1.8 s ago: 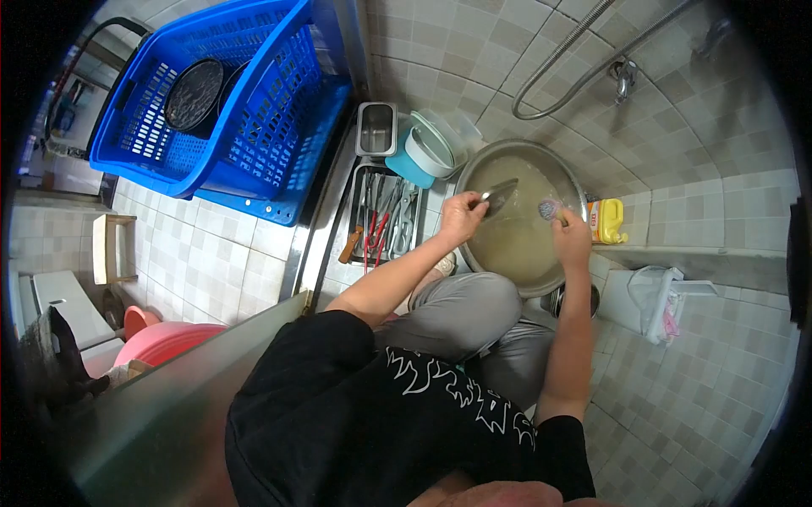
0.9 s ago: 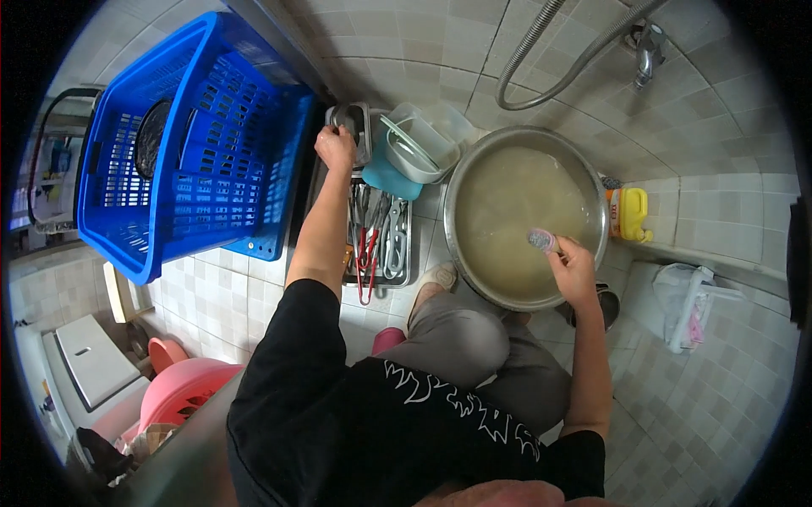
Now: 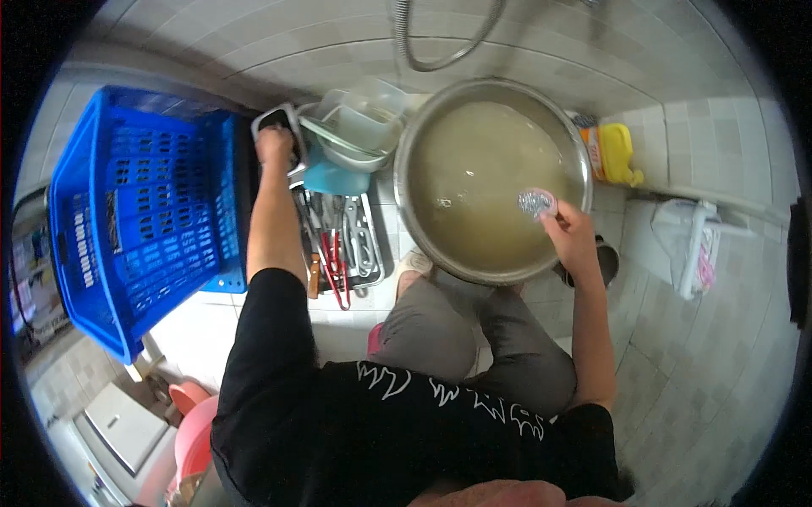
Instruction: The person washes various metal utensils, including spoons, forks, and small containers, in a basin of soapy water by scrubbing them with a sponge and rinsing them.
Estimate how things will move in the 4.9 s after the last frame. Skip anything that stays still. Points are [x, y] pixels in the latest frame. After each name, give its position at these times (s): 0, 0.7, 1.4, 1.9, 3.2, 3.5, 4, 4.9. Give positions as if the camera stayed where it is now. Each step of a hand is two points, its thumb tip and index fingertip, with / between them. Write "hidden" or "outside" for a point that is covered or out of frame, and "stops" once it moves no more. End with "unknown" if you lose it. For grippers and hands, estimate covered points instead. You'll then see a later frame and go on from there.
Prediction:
scrubbing sponge: [538, 203] [549, 228] [541, 227] [517, 229] [543, 212] [530, 192] [534, 191] [520, 187]
square steel lid: hidden hidden hidden hidden [481, 175] [508, 192] [513, 189] [523, 184]
left hand: [295, 127]/[290, 130] [441, 184]/[447, 167] [479, 223]/[495, 196] [469, 224]/[475, 193] [456, 173]/[457, 162] [489, 198]/[489, 187] [496, 207]/[499, 196] [501, 200]/[507, 198]
right hand: [549, 220]/[547, 214] [548, 227]/[547, 231] [540, 231]/[543, 234] [519, 235]/[520, 234] [542, 214]/[538, 214] [530, 209]/[530, 195] [529, 198]/[532, 193] [520, 201]/[519, 188]

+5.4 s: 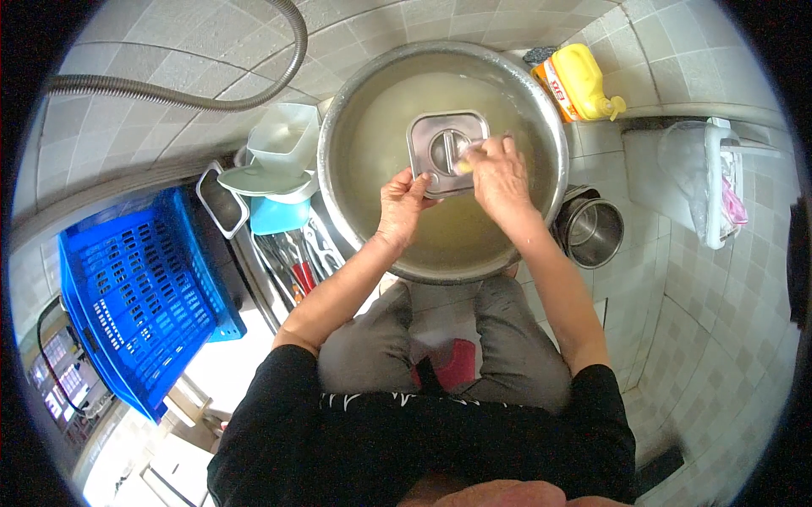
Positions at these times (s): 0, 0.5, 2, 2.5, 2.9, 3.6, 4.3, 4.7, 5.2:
scrubbing sponge: [467, 161] [495, 156] [457, 183] [483, 180] [498, 171] [435, 209] [483, 184] [503, 192] [516, 175]
square steel lid: [448, 152] [457, 168] [423, 169] [416, 176] [402, 164] [178, 228] [228, 183] hidden hidden
left hand: [427, 177]/[433, 172] [437, 196]/[448, 176] [409, 174]/[407, 162] [413, 178]/[413, 183] [407, 178]/[399, 174] [192, 236]/[190, 240] [228, 188]/[227, 187] [239, 200]/[230, 192] [410, 183]/[379, 151]
right hand: [478, 166]/[470, 157] [496, 154]/[489, 152] [467, 193]/[458, 177] [497, 188]/[490, 175] [511, 177]/[499, 161] [454, 209]/[437, 199] [494, 186]/[484, 172] [510, 192]/[505, 182] [520, 184]/[521, 178]

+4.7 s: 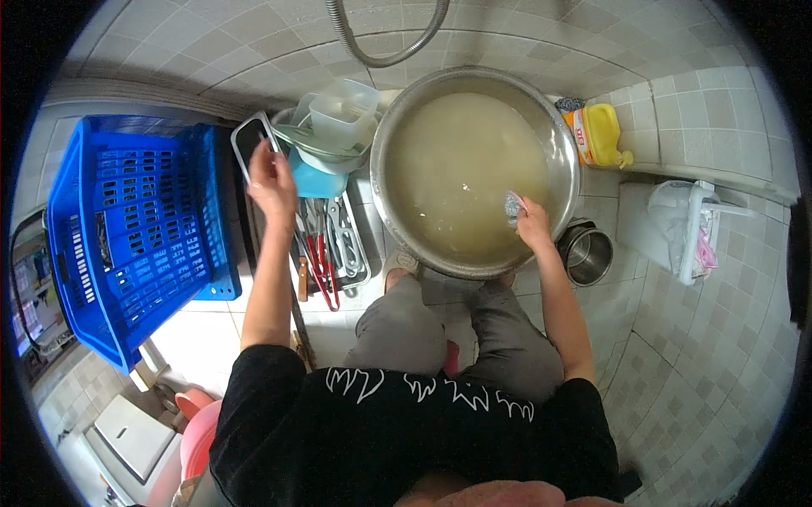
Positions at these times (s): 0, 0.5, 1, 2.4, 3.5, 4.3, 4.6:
scrubbing sponge: [514, 208] [523, 197] hidden hidden [468, 188] [513, 183] [477, 175]
small steel ladle: hidden hidden hidden hidden [464, 192] [459, 192] [461, 210]
left hand: [283, 154]/[275, 144] [432, 184]/[410, 149] [440, 199]/[439, 196] [441, 194]/[437, 196] [466, 192]/[472, 202] [463, 205]/[464, 203] [471, 208]/[475, 213]
right hand: [521, 209]/[517, 200] [526, 205]/[526, 201] [484, 198]/[485, 190] [482, 195]/[480, 191] [468, 191]/[463, 192] [517, 189]/[514, 176] [479, 194]/[479, 175]

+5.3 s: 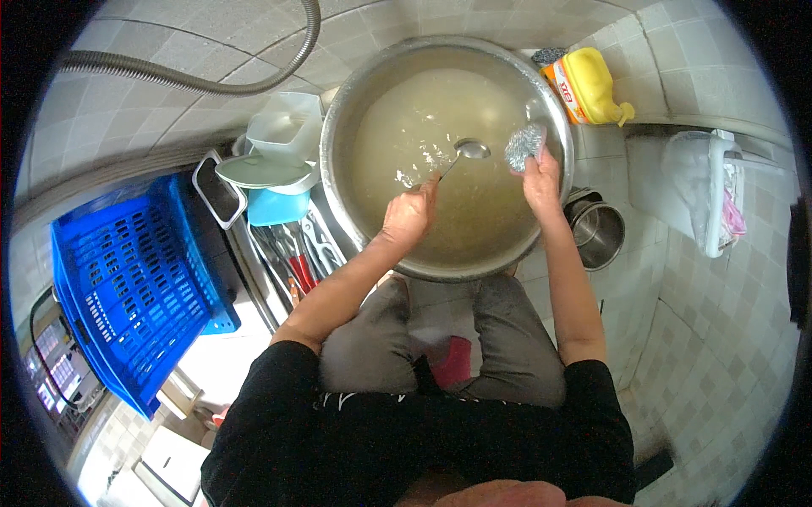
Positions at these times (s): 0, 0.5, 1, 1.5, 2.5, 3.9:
scrubbing sponge: [525, 147] [486, 155] [486, 153] [472, 160] [462, 160] [496, 160]
small steel ladle: [452, 165] [463, 177] [458, 173] [454, 178] [447, 168] [409, 158]
left hand: [431, 195]/[437, 176] [433, 207]/[448, 181] [451, 194]/[449, 178] [448, 194]/[452, 182] [430, 190]/[438, 175] [415, 172]/[419, 172]
right hand: [523, 154]/[518, 148] [493, 173]/[496, 149] [491, 170]/[486, 152] [477, 174]/[477, 165] [460, 174]/[451, 159] [486, 168]/[490, 155]

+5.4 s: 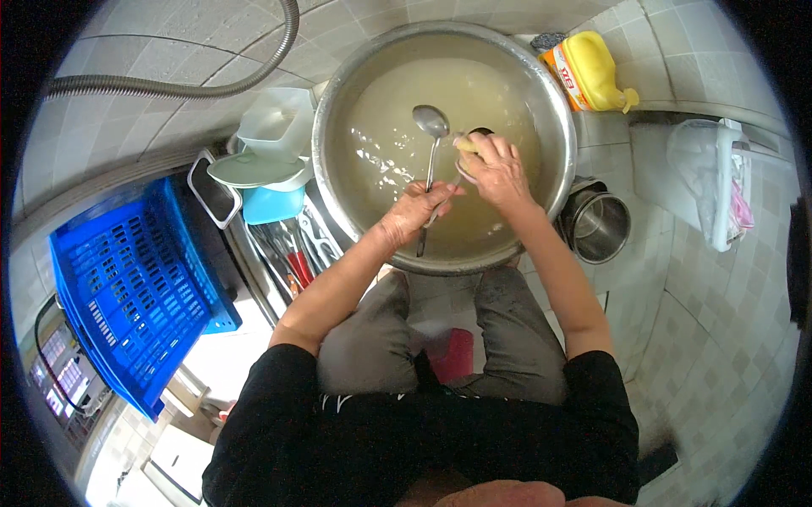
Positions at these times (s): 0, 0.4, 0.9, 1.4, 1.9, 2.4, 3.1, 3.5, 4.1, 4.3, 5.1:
scrubbing sponge: [468, 152] [467, 142] [494, 135] [491, 164] [506, 166] [527, 141] [433, 196] [426, 184] [392, 172] [378, 192] [365, 203]
small steel ladle: [433, 158] [426, 158] [444, 155] [421, 158] [411, 135] [389, 129] [373, 206] [358, 185] [372, 202] [363, 211] [288, 259]
small steel ladle: [454, 186] [449, 174] [467, 172] [430, 162] [426, 135] [408, 132] [405, 213] [402, 204] [375, 196] [366, 209] [290, 257]
left hand: [452, 185]/[457, 194] [441, 184]/[448, 193] [455, 181]/[461, 193] [427, 179]/[429, 184] [396, 158]/[392, 155] [377, 160]/[371, 153] [377, 231]/[411, 256] [371, 206]/[391, 222] [368, 221]/[399, 226] [365, 219]/[393, 232] [308, 263]/[313, 258]
right hand: [476, 165]/[471, 149] [481, 160]/[471, 142] [489, 133]/[482, 130] [481, 166]/[498, 167] [495, 166]/[505, 167] [511, 147]/[526, 142] [395, 196]/[406, 193] [392, 201]/[406, 198] [374, 189]/[393, 190] [361, 204]/[382, 197] [365, 214]/[395, 201]

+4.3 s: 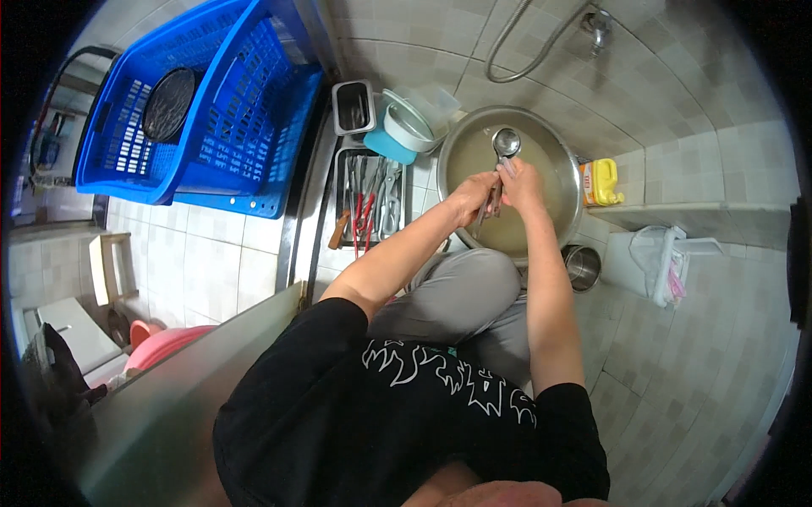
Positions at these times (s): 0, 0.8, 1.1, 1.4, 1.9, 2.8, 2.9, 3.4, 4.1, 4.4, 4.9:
scrubbing sponge: [507, 167] [504, 166] [526, 180] [554, 183] [540, 199] [547, 230] [544, 228] [533, 222] [519, 228] [513, 200] hidden
small steel ladle: [496, 171] [352, 202] [376, 195] hidden hidden hidden hidden hidden hidden hidden hidden
small steel ladle: [499, 171] [355, 202] [380, 195] hidden hidden hidden hidden hidden hidden hidden hidden
left hand: [499, 174]/[509, 187] [369, 213]/[370, 215] [379, 203]/[374, 206] [372, 206]/[362, 202] [449, 187]/[453, 173] [487, 185]/[504, 173] [485, 186]/[503, 176] [476, 206]/[489, 205] [483, 193]/[479, 199] [467, 193]/[464, 195] [464, 197]/[463, 180]
right hand: [497, 168]/[504, 173] [505, 169]/[517, 175] [521, 180]/[530, 185] [549, 179]/[548, 179] [536, 197]/[536, 194] [548, 225]/[545, 224] [546, 224]/[542, 224] [534, 220]/[533, 221] [522, 224]/[520, 226] [513, 202]/[516, 199] [508, 227]/[506, 223]

